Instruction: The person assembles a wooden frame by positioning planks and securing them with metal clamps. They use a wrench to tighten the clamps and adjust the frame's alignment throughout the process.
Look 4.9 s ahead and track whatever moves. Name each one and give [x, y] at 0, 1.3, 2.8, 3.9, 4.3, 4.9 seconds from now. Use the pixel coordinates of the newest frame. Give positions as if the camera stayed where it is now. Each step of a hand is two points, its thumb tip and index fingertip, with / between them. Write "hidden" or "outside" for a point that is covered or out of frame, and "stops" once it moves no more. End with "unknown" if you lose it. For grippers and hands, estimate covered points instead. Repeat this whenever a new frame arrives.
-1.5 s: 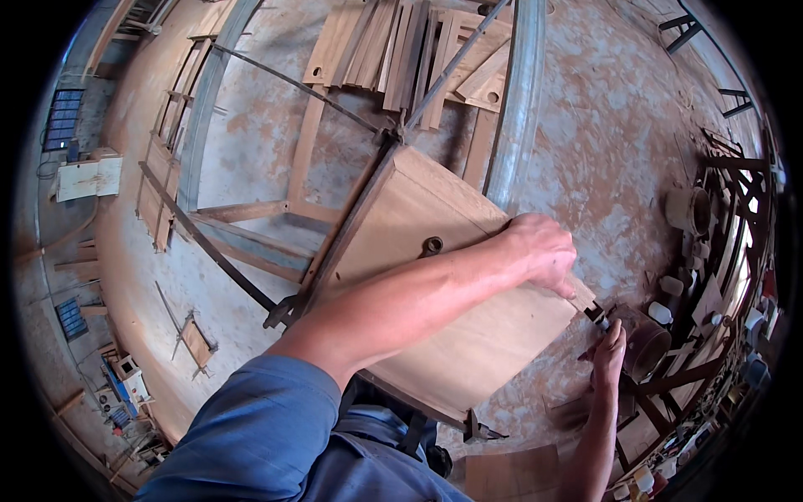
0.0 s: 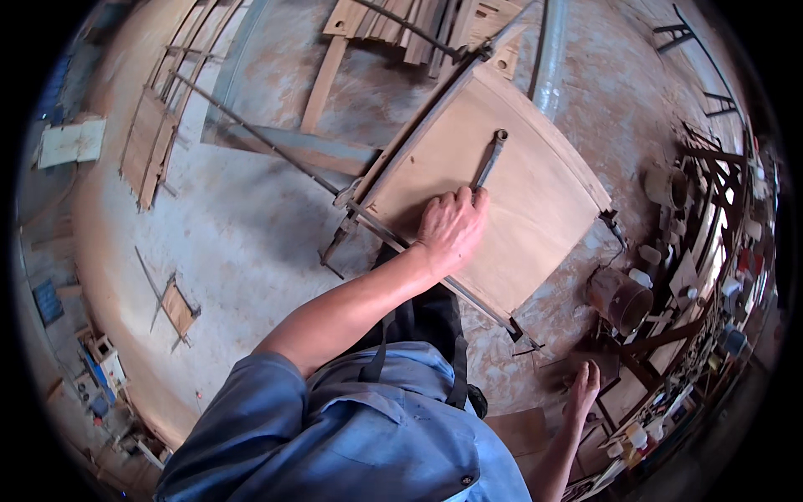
metal wrench: [488, 164] [514, 338] [553, 416] [614, 415] [639, 405] hidden
left hand: [470, 214]/[474, 198] [491, 368]/[502, 353] [546, 359]/[548, 345] [623, 277]/[619, 273] [564, 323]/[560, 327] [565, 379]/[560, 370]
right hand: [585, 364]/[585, 358] [524, 397]/[522, 387] [576, 413]/[566, 410] [614, 420]/[612, 417] [639, 405]/[636, 405] [644, 388]/[642, 389]

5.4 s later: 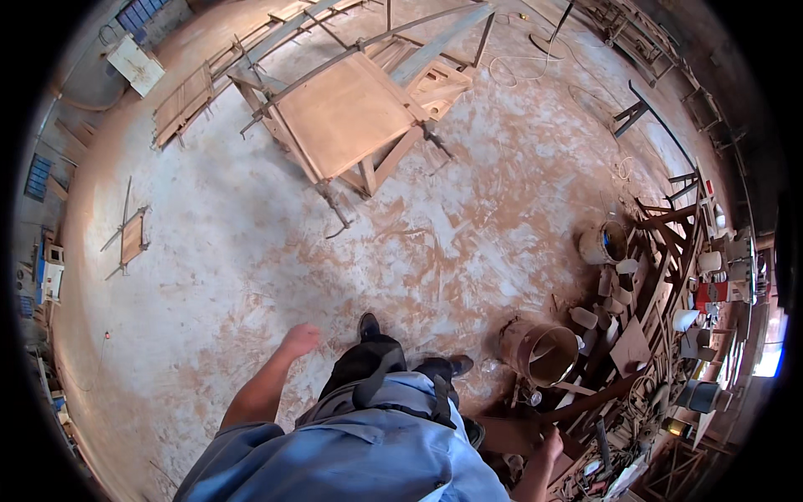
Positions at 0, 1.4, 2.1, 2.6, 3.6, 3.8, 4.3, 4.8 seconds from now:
wooden panel with bar clamps: [344, 115] [344, 115] [347, 114] [351, 115] [296, 126] [257, 145] [151, 243] [120, 266]
left hand: [317, 338]/[319, 339] [300, 81]/[298, 84] [330, 88]/[334, 96] [331, 90]/[333, 96] [254, 121]/[252, 126] [214, 157]/[214, 161] [137, 266]/[145, 273] [111, 301]/[120, 308]
right hand: [557, 426]/[549, 428] [413, 215]/[407, 222] [383, 179]/[375, 189] [389, 182]/[381, 191] [395, 173]/[384, 186] [363, 164]/[359, 177] [205, 196]/[227, 210] [167, 223]/[169, 229]

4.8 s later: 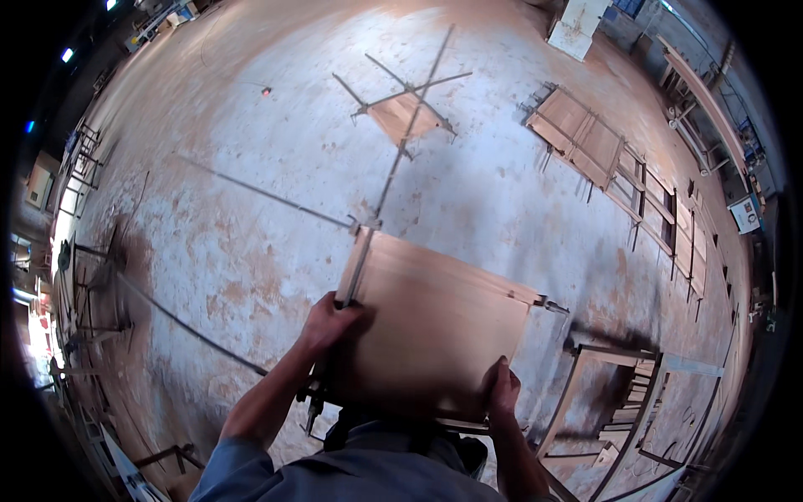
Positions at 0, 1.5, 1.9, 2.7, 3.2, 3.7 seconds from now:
wooden panel with bar clamps: [433, 329] [338, 115] [323, 138] [330, 144] stops
left hand: [361, 309]/[349, 302] [309, 116]/[309, 120] [298, 134]/[298, 138] [307, 142]/[306, 148] [308, 145]/[302, 150] [258, 183]/[259, 184]
right hand: [500, 366]/[494, 374] [385, 149]/[375, 158] [355, 172]/[345, 180] [358, 167]/[355, 177] [351, 168]/[354, 179] [330, 199]/[339, 208]

